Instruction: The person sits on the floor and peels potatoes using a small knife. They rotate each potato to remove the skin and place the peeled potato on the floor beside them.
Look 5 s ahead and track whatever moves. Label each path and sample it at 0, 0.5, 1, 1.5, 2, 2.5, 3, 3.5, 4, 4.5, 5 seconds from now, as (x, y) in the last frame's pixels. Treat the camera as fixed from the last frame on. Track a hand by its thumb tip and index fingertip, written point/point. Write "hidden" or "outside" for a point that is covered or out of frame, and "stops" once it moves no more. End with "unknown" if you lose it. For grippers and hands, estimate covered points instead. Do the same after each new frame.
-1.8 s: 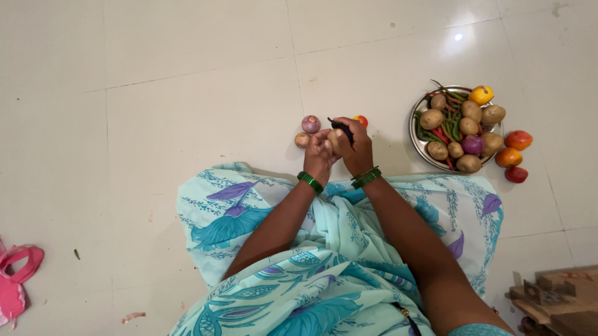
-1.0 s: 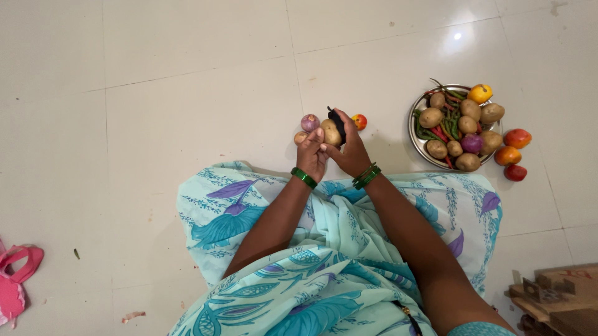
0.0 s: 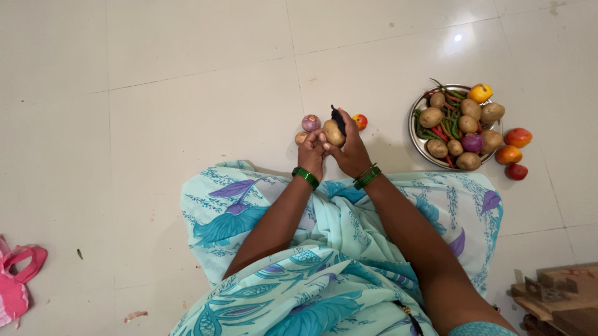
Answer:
light brown potato: (335, 133) (328, 139) (333, 140) (327, 135) (321, 131) (327, 135) (337, 145) (342, 142) (334, 141) (332, 139) (331, 134)
small black cloth: (338, 120) (333, 129) (338, 131) (337, 132) (334, 134) (339, 127) (335, 125) (340, 123) (327, 124) (331, 123) (336, 118)
left hand: (325, 137)/(326, 130) (327, 136)/(328, 133) (336, 144)/(332, 134) (331, 140)/(325, 127) (323, 137)/(318, 126) (328, 139)/(327, 125) (339, 150)/(340, 133) (337, 146)/(334, 130) (334, 139)/(335, 135) (334, 140)/(336, 137) (326, 135)/(332, 127)
right hand: (326, 145)/(341, 110) (327, 154)/(331, 121) (329, 151)/(337, 120) (328, 156)/(340, 123) (331, 152)/(341, 125) (342, 136)/(341, 117) (346, 129)/(336, 121) (354, 123)/(341, 118) (333, 135)/(327, 123) (340, 130)/(333, 119) (347, 124)/(338, 115)

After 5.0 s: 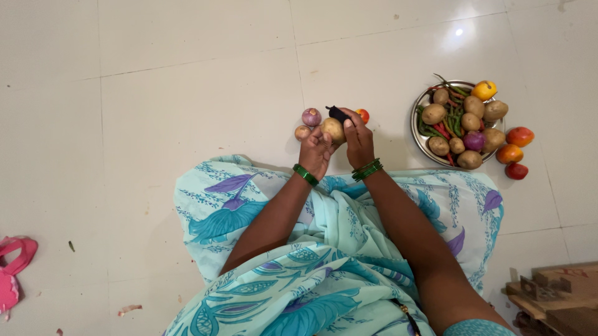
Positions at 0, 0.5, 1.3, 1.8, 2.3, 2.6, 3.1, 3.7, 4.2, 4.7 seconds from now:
light brown potato: (333, 131) (318, 121) (317, 123) (325, 130) (333, 136) (333, 136) (333, 133) (331, 133) stops
small black cloth: (338, 115) (329, 117) (332, 118) (335, 119) (335, 119) (336, 117) (340, 118) (333, 126) (327, 122) (336, 117)
left hand: (327, 132)/(333, 124) (312, 124)/(318, 116) (302, 122)/(313, 112) (313, 126)/(322, 117) (319, 128)/(329, 125) (318, 127)/(327, 124) (317, 125)/(326, 122) (318, 121)/(329, 126) (323, 126)/(328, 117) (325, 127)/(324, 115)
right hand: (349, 121)/(340, 111) (329, 131)/(331, 111) (334, 128)/(332, 110) (338, 127)/(334, 111) (343, 127)/(336, 113) (344, 125)/(336, 112) (340, 127)/(338, 110) (327, 140)/(329, 115) (333, 129)/(327, 116) (345, 122)/(338, 110)

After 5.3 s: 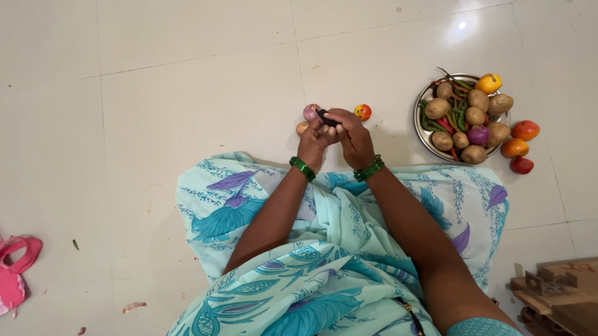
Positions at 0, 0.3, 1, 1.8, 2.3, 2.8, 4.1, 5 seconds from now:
small black cloth: (327, 119) (330, 118) (341, 113) (333, 118) (338, 116) (339, 110) (329, 113) (343, 108)
left hand: (334, 128)/(334, 117) (334, 128)/(335, 117) (327, 123)/(325, 116) (337, 130)/(324, 116) (339, 133)/(318, 110) (332, 128)/(313, 107) (332, 130)/(327, 112) (336, 131)/(333, 115)
right hand: (337, 125)/(329, 115) (340, 121)/(331, 113) (351, 114)/(341, 106) (344, 119)/(332, 115) (350, 115)/(338, 112) (348, 116)/(339, 107) (336, 123)/(329, 113) (355, 112)/(344, 104)

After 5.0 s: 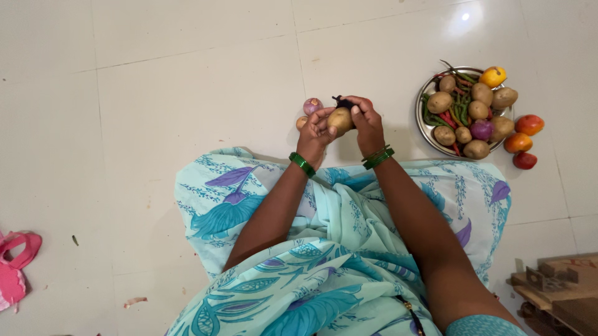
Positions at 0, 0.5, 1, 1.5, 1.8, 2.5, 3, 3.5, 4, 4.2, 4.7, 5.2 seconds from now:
light brown potato: (340, 120) (334, 129) (343, 131) (344, 127) (342, 117) (329, 127) (334, 124) (339, 123) (337, 120) (333, 119) (333, 125) (341, 128)
small black cloth: (344, 104) (327, 113) (339, 112) (347, 112) (348, 102) (323, 114) (332, 107) (340, 106) (343, 107) (338, 104) (328, 111) (337, 109)
left hand: (337, 127)/(333, 110) (340, 133)/(338, 116) (342, 140)/(337, 116) (339, 134)/(333, 113) (329, 120)/(332, 121) (333, 127)/(332, 112) (335, 128)/(335, 111) (335, 128)/(336, 110) (331, 124)/(332, 107) (329, 121)/(328, 108) (335, 127)/(335, 112) (339, 131)/(339, 116)
right hand: (355, 107)/(345, 99) (337, 119)/(329, 112) (347, 112)/(336, 108) (356, 109)/(345, 105) (358, 105)/(349, 99) (329, 126)/(322, 115) (340, 114)/(331, 107) (352, 107)/(337, 103) (354, 106)/(338, 102) (348, 111)/(337, 103) (337, 118)/(328, 110) (348, 110)/(335, 106)

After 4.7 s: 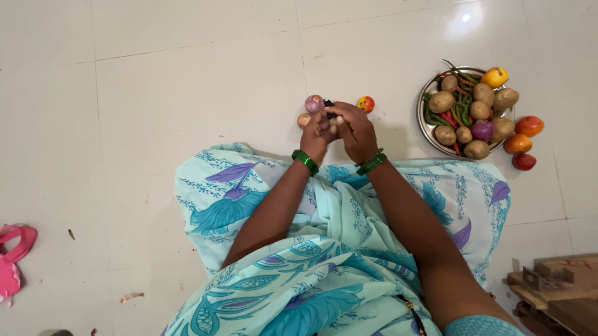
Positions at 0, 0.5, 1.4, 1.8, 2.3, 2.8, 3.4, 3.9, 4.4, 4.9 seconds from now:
light brown potato: (335, 124) (342, 127) (332, 112) (326, 113) (332, 123) (335, 119) (334, 115) (330, 111) (334, 124) (337, 125)
small black cloth: (330, 109) (338, 108) (347, 111) (333, 106) (328, 114) (339, 108) (347, 102) (346, 103) (329, 114) (331, 114)
left hand: (336, 126)/(336, 111) (340, 130)/(340, 115) (320, 112)/(320, 107) (324, 114)/(328, 105) (335, 122)/(334, 106) (336, 125)/(335, 106) (330, 121)/(331, 102) (324, 114)/(323, 104) (337, 124)/(332, 111) (338, 134)/(329, 101)
right hand: (338, 117)/(330, 109) (350, 109)/(337, 105) (335, 119)/(339, 98) (332, 120)/(328, 103) (331, 120)/(326, 105) (342, 112)/(336, 99) (351, 108)/(343, 96) (346, 111)/(343, 95) (335, 119)/(329, 111) (340, 117)/(332, 111)

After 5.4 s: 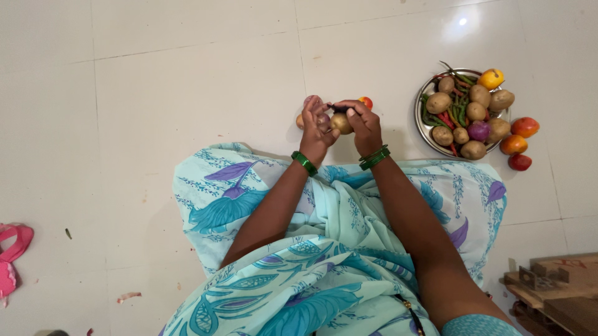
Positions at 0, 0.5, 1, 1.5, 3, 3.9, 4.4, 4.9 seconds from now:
light brown potato: (341, 123) (334, 111) (324, 113) hidden (330, 118) (334, 120) (333, 123) (337, 126)
small black cloth: (338, 109) (351, 109) (339, 114) (328, 122) (333, 112) (338, 109) (333, 113) (341, 108)
left hand: (338, 132)/(317, 98) (324, 117)/(312, 99) (328, 117)/(326, 106) (338, 127)/(333, 109) (336, 122)/(337, 113) (330, 119)/(331, 112) (332, 121)/(334, 110) (334, 123)/(337, 114)
right hand: (350, 110)/(337, 105) (336, 123)/(346, 96) (335, 123)/(334, 103) (335, 124)/(327, 115) (339, 119)/(331, 109) (342, 116)/(335, 106) (337, 120)/(331, 110) (350, 112)/(338, 105)

